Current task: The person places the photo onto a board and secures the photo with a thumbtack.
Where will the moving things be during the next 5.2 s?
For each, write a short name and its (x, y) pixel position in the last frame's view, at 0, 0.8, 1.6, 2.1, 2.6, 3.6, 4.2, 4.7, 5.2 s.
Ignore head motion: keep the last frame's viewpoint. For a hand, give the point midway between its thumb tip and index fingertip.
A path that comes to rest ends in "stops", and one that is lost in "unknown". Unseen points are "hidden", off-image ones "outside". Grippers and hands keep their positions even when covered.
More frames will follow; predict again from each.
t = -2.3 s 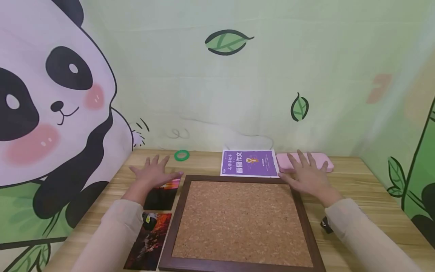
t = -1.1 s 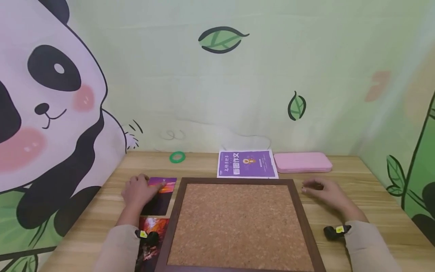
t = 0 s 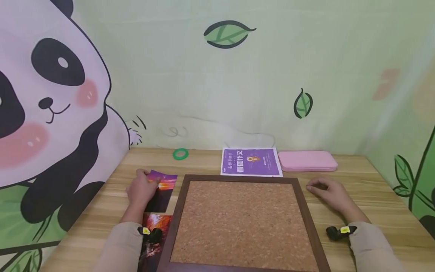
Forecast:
purple sunset photo: (160, 191) (160, 184) (165, 175) (186, 180) (201, 188) (207, 210) (207, 211) stops
small metal thumbtack: hidden hidden (312, 179) (312, 179) (312, 178) (262, 169) (239, 173) (220, 179) (211, 192)
left hand: (156, 173) (155, 163) (155, 156) (175, 160) (187, 169) (198, 186) (198, 187) stops
right hand: (298, 182) (300, 178) (303, 175) (304, 175) (303, 174) (256, 168) (235, 172) (217, 177) (208, 186)

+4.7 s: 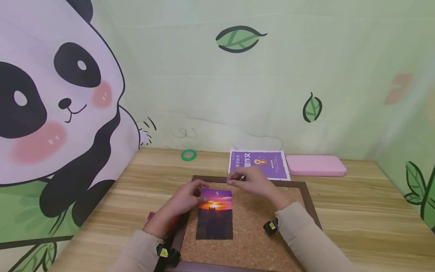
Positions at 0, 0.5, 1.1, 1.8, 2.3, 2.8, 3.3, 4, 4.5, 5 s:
small metal thumbtack: (228, 181) (218, 193) stops
right hand: (225, 179) (216, 187) stops

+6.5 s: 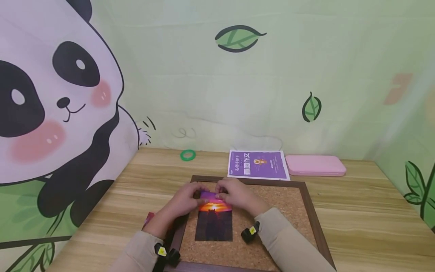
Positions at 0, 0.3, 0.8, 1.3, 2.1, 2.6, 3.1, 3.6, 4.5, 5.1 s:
red autumn landscape photo: (167, 234) (167, 234) (167, 234) (167, 234) (167, 234) (167, 234) (167, 234) (157, 241) (161, 218) (162, 217)

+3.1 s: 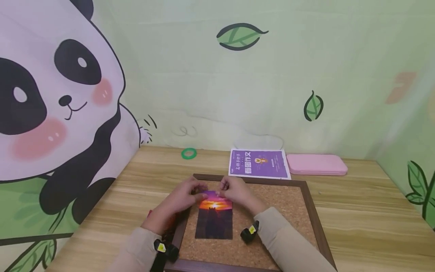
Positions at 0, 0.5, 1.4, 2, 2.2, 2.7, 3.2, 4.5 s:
red autumn landscape photo: (168, 231) (158, 239) (162, 216) stops
left hand: (204, 186) (165, 199) (164, 190) stops

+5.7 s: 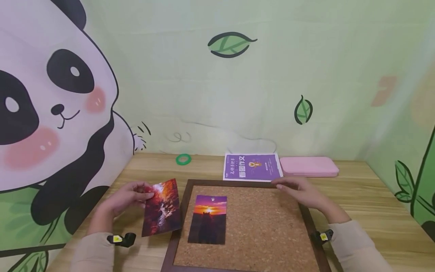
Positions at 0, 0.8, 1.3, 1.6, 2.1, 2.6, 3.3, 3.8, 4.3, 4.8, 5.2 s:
red autumn landscape photo: (162, 208) (218, 200) (250, 208) (254, 213) (252, 215) stops
small metal thumbtack: (313, 194) (313, 194) (313, 194) hidden hidden hidden hidden (308, 188) (307, 188) (306, 187) (303, 183)
left hand: (157, 189) (203, 179) (233, 183) (240, 189) (236, 190) stops
right hand: (268, 181) (311, 177) (304, 184) (303, 184) (302, 184) (302, 186) (302, 183) (299, 184) (299, 183) (297, 183) (295, 179)

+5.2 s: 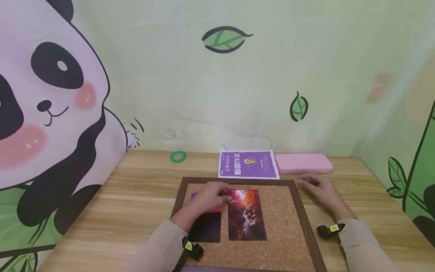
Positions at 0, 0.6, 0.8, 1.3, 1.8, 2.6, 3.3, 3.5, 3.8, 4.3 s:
small metal thumbtack: (298, 180) (247, 192) (244, 195) stops
right hand: (290, 177) (244, 188) (239, 190) stops

